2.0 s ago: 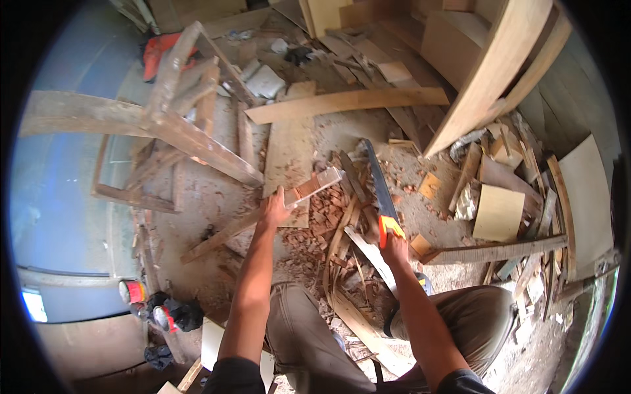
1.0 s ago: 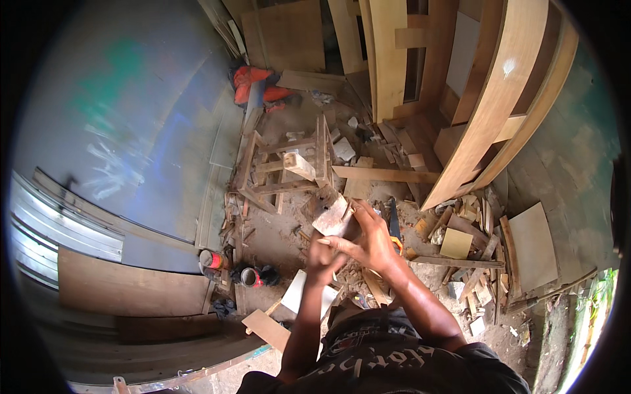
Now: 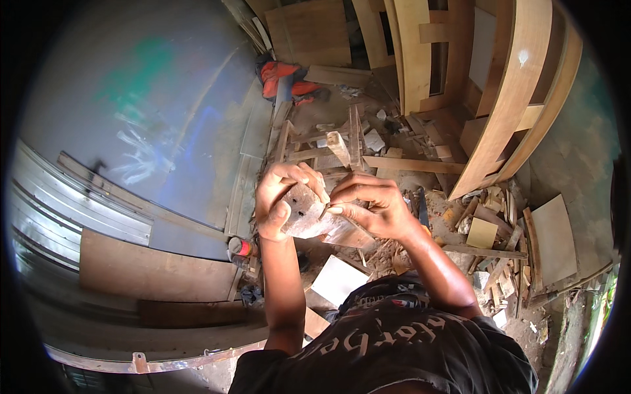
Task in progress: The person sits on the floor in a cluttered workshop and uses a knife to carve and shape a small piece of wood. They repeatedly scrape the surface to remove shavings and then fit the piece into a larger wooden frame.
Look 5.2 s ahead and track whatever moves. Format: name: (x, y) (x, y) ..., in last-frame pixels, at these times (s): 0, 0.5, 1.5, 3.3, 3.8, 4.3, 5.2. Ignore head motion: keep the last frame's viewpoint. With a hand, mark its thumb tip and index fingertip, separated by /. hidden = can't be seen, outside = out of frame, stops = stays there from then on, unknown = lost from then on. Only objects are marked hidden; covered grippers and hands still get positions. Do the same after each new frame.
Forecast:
notched wooden beam: (325, 223) (352, 195) (381, 163) hidden (375, 190) (366, 197) (368, 203)
machete knife: hidden hidden hidden (416, 217) (417, 213) (407, 205) (375, 189)
left hand: (280, 211)/(302, 175) (317, 178)/(333, 157) (371, 155)/(374, 157) unknown
right hand: (338, 213)/(333, 204) (367, 183)/(365, 175) (402, 215)/(403, 218) (412, 226)/(417, 229) (407, 218)/(409, 221) (398, 214)/(396, 219) (363, 214)/(367, 211)

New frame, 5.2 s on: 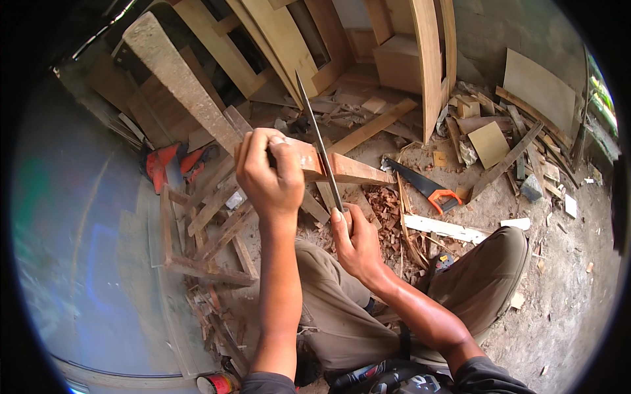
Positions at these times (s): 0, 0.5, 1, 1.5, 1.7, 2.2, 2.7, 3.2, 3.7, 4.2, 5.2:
notched wooden beam: (325, 164) (334, 192) (332, 199) (329, 202) (339, 207) (343, 214) (338, 211) (334, 216) (331, 217) (334, 214) (323, 121)
machete knife: (320, 148) (326, 159) (325, 156) (337, 148) (328, 195) (340, 204) (326, 203) (326, 212) (325, 219) (329, 208) (398, 234)
left hand: (274, 139)/(278, 142) (276, 179)/(276, 186) (276, 190)/(273, 194) (276, 190)/(273, 193) (291, 197)/(288, 202) (270, 215)/(283, 214) (269, 210)/(281, 211) (264, 217)/(275, 217) (263, 225)/(276, 228) (268, 214)/(281, 221) (228, 77)/(263, 110)
right hand: (336, 215)/(339, 207) (343, 238)/(353, 234) (346, 252)/(353, 247) (350, 260)/(356, 252) (347, 253)/(361, 261) (347, 266)/(356, 271) (346, 257)/(358, 270) (348, 268)/(362, 279) (349, 272)/(365, 283) (352, 251)/(352, 274) (383, 252)/(384, 257)

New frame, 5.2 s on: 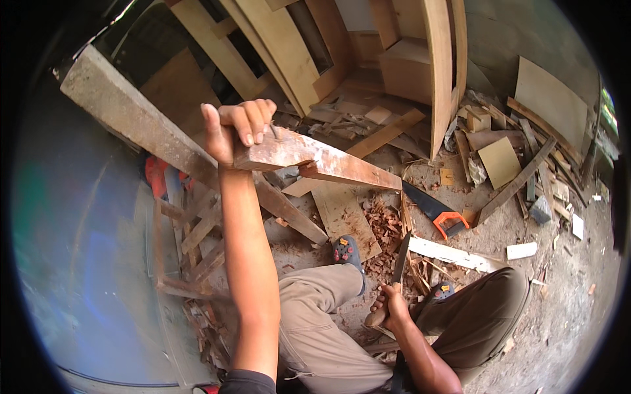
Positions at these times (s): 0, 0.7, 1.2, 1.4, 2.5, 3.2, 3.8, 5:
notched wooden beam: (315, 160) (299, 216) (285, 256) (281, 255) (282, 258) (284, 259) (278, 259) (279, 261)
machete knife: (399, 266) (395, 236) (315, 268) (319, 265) (288, 247) (311, 261) (320, 262) (304, 230)
left hand: (196, 106)/(242, 145) (195, 217)/(225, 218) (211, 283)/(224, 279) (211, 278)/(224, 271) (228, 274)/(232, 271) stops
right hand: (383, 284)/(383, 290) (369, 289)/(372, 296) (337, 317)/(342, 317) (340, 316)/(345, 314) (313, 283)/(322, 291) (341, 307)/(341, 290) (359, 310)/(343, 285) (323, 271)/(325, 240)

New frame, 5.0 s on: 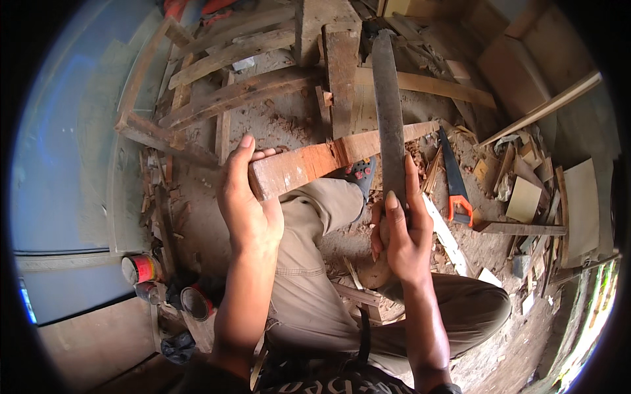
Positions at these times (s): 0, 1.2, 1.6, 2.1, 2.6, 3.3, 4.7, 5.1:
notched wooden beam: (337, 155) (343, 152) (339, 152) (345, 154) (352, 156) (352, 156) (359, 152) (373, 164)
machete knife: (390, 133) (368, 144) (399, 144) (411, 122) (408, 122) (433, 117) (373, 130) (342, 143)
left hand: (241, 145)/(247, 138) (240, 146)/(248, 142) (233, 146)/(240, 144) (242, 143)/(249, 142) (251, 141)/(253, 145) (245, 142)/(256, 148) (228, 138)/(254, 139) (280, 156)/(286, 151)
right hand: (390, 202)/(404, 161) (371, 220)/(385, 178) (386, 259)/(411, 221) (399, 221)/(431, 175) (382, 208)/(418, 160) (399, 213)/(438, 166) (372, 241)/(397, 198) (371, 239)/(391, 194)

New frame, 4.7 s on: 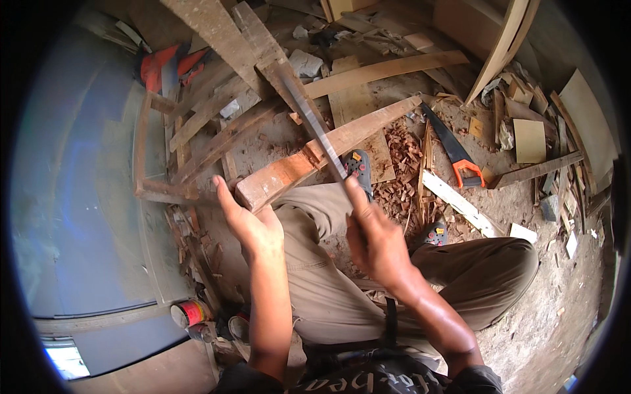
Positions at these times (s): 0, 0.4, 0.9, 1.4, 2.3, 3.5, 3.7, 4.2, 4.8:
notched wooden beam: (317, 155) (328, 160) (343, 152) (440, 169) (402, 139) (389, 138) (379, 142) (379, 148) (384, 152)
machete knife: (317, 133) (294, 153) (360, 141) (423, 146) (413, 155) (345, 151) (342, 139) (346, 149) (346, 143)
left hand: (212, 178)/(233, 173) (249, 179)/(255, 174) (249, 177)/(263, 172) (394, 250)/(369, 201) (338, 186)/(313, 136) (326, 174)/(303, 140) (344, 183)/(311, 143) (355, 195)/(320, 156) (361, 202)/(331, 165)
right hand: (356, 226)/(355, 180) (352, 225)/(348, 180) (373, 213)/(375, 203) (400, 200)/(407, 187) (398, 217)/(408, 191) (377, 211)/(380, 207) (375, 219)/(384, 199) (377, 225)/(386, 204) (380, 213)/(387, 196)

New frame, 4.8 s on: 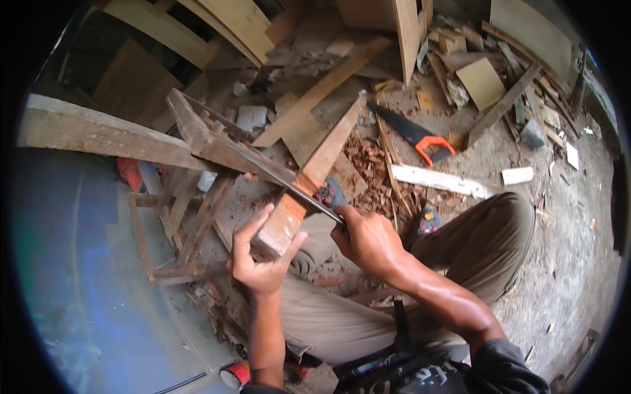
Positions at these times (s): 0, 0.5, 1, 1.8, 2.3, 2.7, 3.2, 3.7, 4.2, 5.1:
notched wooden beam: (306, 183) (301, 172) (272, 174) (270, 177) (281, 186) (279, 184) (285, 184) (288, 175) (291, 175) (303, 170)
machete knife: (286, 184) (306, 175) (318, 183) (309, 171) (270, 198) (284, 194) (277, 193) (261, 156) (266, 124) (297, 187)
left hand: (306, 232)/(262, 215) (294, 217)/(257, 200) (218, 211)/(224, 211) (233, 213)/(222, 206) (275, 225)/(245, 212) (274, 222)/(245, 207) (277, 225)/(253, 207) (280, 216)/(256, 199) (285, 212)/(260, 198) (293, 218)/(277, 199)
right hand: (340, 231)/(342, 213) (339, 230)/(347, 218) (343, 237)/(358, 236) (337, 228)/(348, 229) (315, 246)/(324, 241) (321, 245)/(328, 237) (319, 240)/(329, 237) (314, 235)/(325, 233) (317, 232)/(327, 229) (337, 225)/(343, 220)

